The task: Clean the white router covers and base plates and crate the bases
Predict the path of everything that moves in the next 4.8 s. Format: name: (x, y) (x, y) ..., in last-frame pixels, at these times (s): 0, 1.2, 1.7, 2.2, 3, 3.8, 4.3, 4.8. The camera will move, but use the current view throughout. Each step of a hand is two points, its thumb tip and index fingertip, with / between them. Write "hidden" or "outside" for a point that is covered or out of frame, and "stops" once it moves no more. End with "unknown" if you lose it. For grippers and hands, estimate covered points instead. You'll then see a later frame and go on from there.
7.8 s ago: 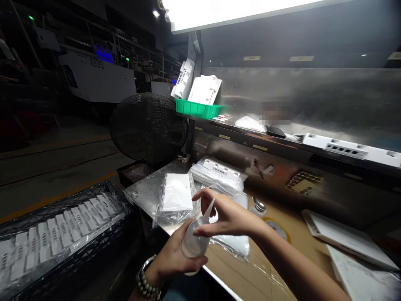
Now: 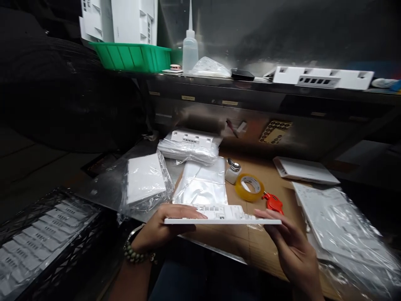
white router cover: (221, 217) hidden hidden (173, 195) (194, 198) (202, 202) (200, 203) (203, 208)
small white wipe: hidden (248, 175) (236, 167) (244, 159) (214, 204) (216, 207) (215, 205) (271, 183)
right hand: (266, 227)/(266, 212) (246, 175)/(247, 173) (233, 170)/(236, 164) (244, 160)/(240, 155) (220, 206)/(218, 200) (216, 217)/(212, 212) (217, 214)/(211, 209) (269, 184)/(267, 183)

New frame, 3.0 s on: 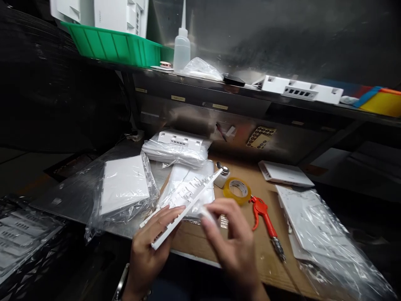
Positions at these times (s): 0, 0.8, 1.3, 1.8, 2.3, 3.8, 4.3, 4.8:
white router cover: (183, 206) (191, 210) (190, 211) (192, 218) (208, 195) (175, 216) (172, 218) (175, 234)
small white wipe: (206, 213) (208, 217) (207, 214) (262, 188) (252, 200) (242, 223) (242, 219) (239, 191)
left hand: (176, 225)/(183, 213) (180, 237)/(196, 223) (177, 236)/(194, 223) (180, 240)/(202, 244) (153, 191)/(158, 173) (138, 204)/(162, 192) (130, 216)/(149, 214) (134, 236)/(146, 215)
right hand: (212, 215)/(210, 208) (208, 228)/(203, 223) (208, 224)/(202, 220) (260, 190)/(257, 188) (249, 200)/(253, 198) (249, 229)/(246, 223) (250, 225)/(245, 219) (241, 197)/(238, 191)

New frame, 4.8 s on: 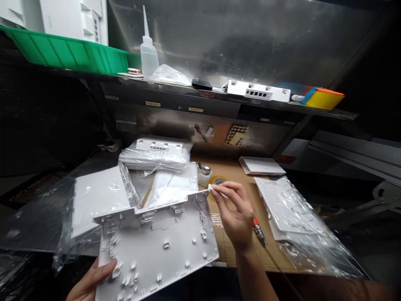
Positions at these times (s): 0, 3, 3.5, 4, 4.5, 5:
white router cover: (157, 242) outside outside (151, 271) (234, 232) (236, 232)
orange air blow gun: (254, 221) hidden (200, 280) (242, 203) stops
left hand: (108, 255)/(123, 229) outside unknown

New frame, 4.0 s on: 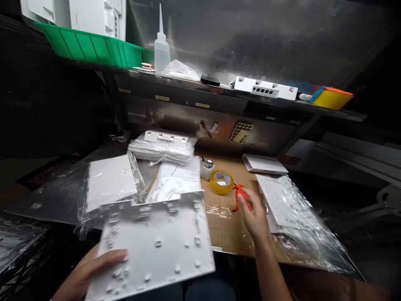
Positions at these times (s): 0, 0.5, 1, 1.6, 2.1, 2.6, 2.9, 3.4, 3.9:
white router cover: (155, 244) (233, 221) (235, 222) (171, 261) (178, 257) (213, 246) (233, 240) (244, 220) (286, 192)
small white wipe: hidden hidden hidden hidden hidden (199, 192) (220, 185) hidden hidden
left hand: (124, 253)/(126, 226) (176, 206)/(175, 200) (175, 195)/(169, 189) (191, 214)/(181, 208) (184, 199)/(196, 192) (197, 200)/(209, 183) (208, 199)/(223, 187) (282, 291)/(311, 253) (276, 231)/(273, 213)
right hand: (239, 197)/(240, 190) (265, 222)/(252, 217) (270, 223)/(258, 218) (217, 230)/(203, 230) (217, 226)/(206, 229) unknown

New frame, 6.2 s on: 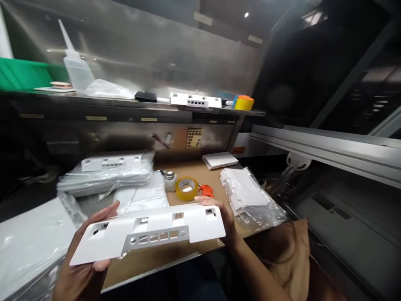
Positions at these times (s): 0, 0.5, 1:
white router cover: (150, 232) (137, 248) (164, 239)
right hand: (209, 211)/(202, 204) (184, 228)/(184, 214) (198, 220)/(194, 212)

